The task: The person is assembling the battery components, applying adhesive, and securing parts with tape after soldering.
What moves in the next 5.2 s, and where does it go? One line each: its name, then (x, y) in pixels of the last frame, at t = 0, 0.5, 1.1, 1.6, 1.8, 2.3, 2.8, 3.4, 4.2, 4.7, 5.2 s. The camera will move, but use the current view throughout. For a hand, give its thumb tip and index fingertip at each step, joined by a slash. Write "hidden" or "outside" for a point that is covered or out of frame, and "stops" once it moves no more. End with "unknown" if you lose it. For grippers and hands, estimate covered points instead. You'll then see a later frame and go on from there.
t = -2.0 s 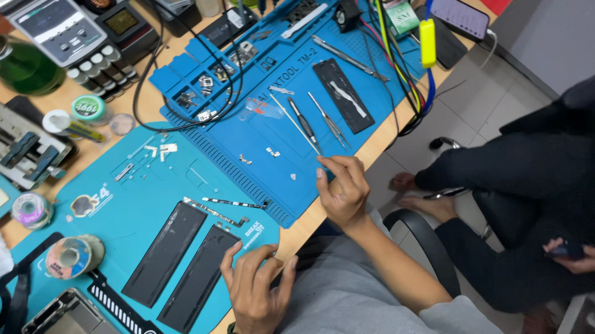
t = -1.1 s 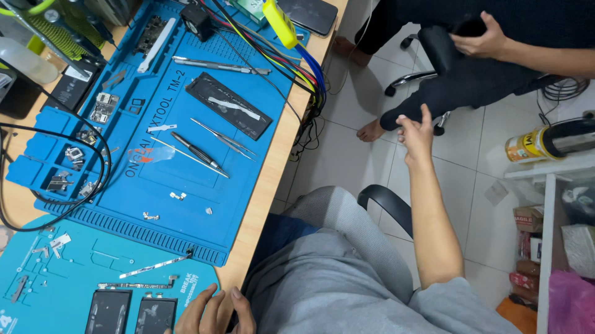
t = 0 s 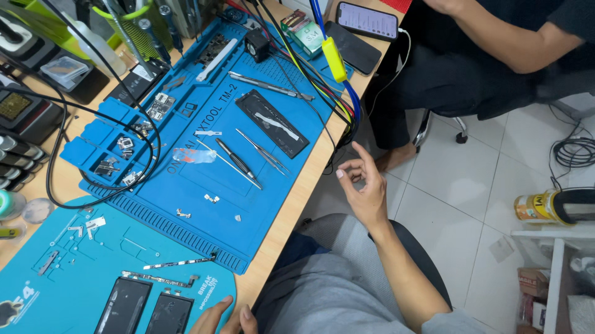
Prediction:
right hand: (341, 176)/(355, 147) (315, 185)/(326, 155) (263, 217)/(263, 198) (243, 220)/(239, 201) (226, 244)/(218, 229) (169, 284)/(151, 282) (169, 282)/(150, 282) (162, 285)/(149, 283) (165, 285)/(148, 283) (166, 288)/(147, 283) (199, 241)/(186, 236)

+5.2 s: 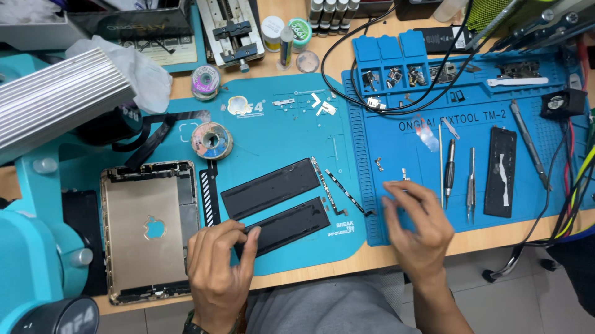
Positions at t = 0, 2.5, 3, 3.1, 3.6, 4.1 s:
teal-handled soldering iron: hidden hidden hidden hidden (494, 130) (394, 147)
solder wire spool with orange and blue label: (211, 141) (225, 140) (224, 144) (224, 143) (224, 142) (229, 144)
left hand: (260, 235)/(245, 239) (268, 176)/(281, 161) (271, 183)/(286, 156) (271, 184)/(286, 154) (278, 169)/(293, 157) (288, 172)/(299, 161)
right hand: (386, 201)/(386, 190) (495, 55)/(480, 39) unknown

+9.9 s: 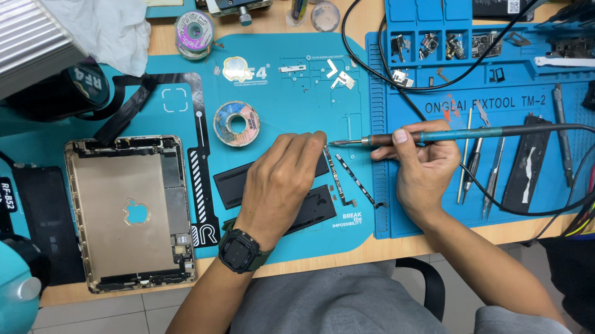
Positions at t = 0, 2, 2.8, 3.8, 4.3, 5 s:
teal-handled soldering iron: (428, 136) hidden (445, 148) (434, 150) stops
metal tweezers: (495, 177) (464, 268) (295, 151) (298, 154) (299, 153) (304, 160)
left hand: (306, 154)/(322, 142) (450, 290)/(444, 280) (320, 158)/(312, 150) (321, 157)/(309, 155) (322, 156)/(312, 152) (325, 157)/(313, 160)
right hand: (400, 133)/(404, 135) outside (400, 147)/(409, 143) (383, 150)/(392, 148) stops

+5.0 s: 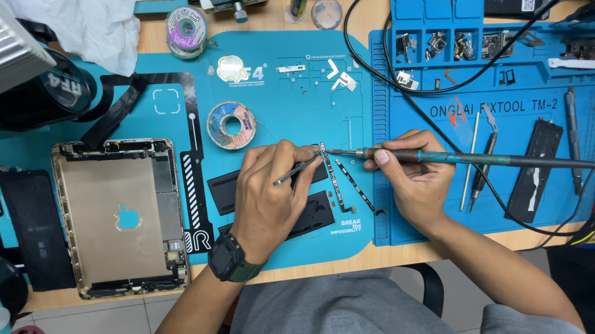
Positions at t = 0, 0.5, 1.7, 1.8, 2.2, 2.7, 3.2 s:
metal tweezers: (297, 169) (300, 177) (300, 180) stops

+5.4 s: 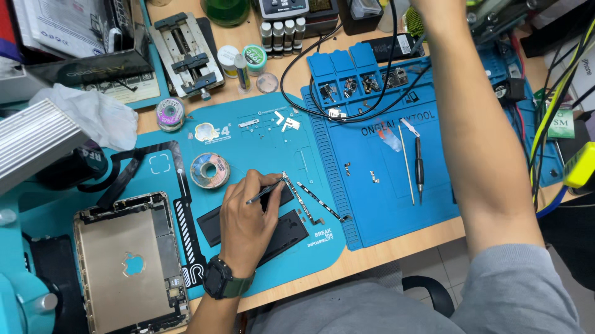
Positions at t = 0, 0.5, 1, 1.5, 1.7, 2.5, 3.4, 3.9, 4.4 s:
metal tweezers: (264, 192) (267, 192) (256, 190) (226, 205) (228, 207) (248, 195) stops
thin wooden stick: (406, 165) (406, 165) (406, 165) (406, 165) (406, 165) (464, 95) (270, 26) stops
left hand: (282, 190)/(273, 194) (284, 194)/(274, 195) (281, 189)/(268, 185) (250, 187)/(237, 186) (251, 189)/(238, 189) (268, 191)/(253, 190) stops

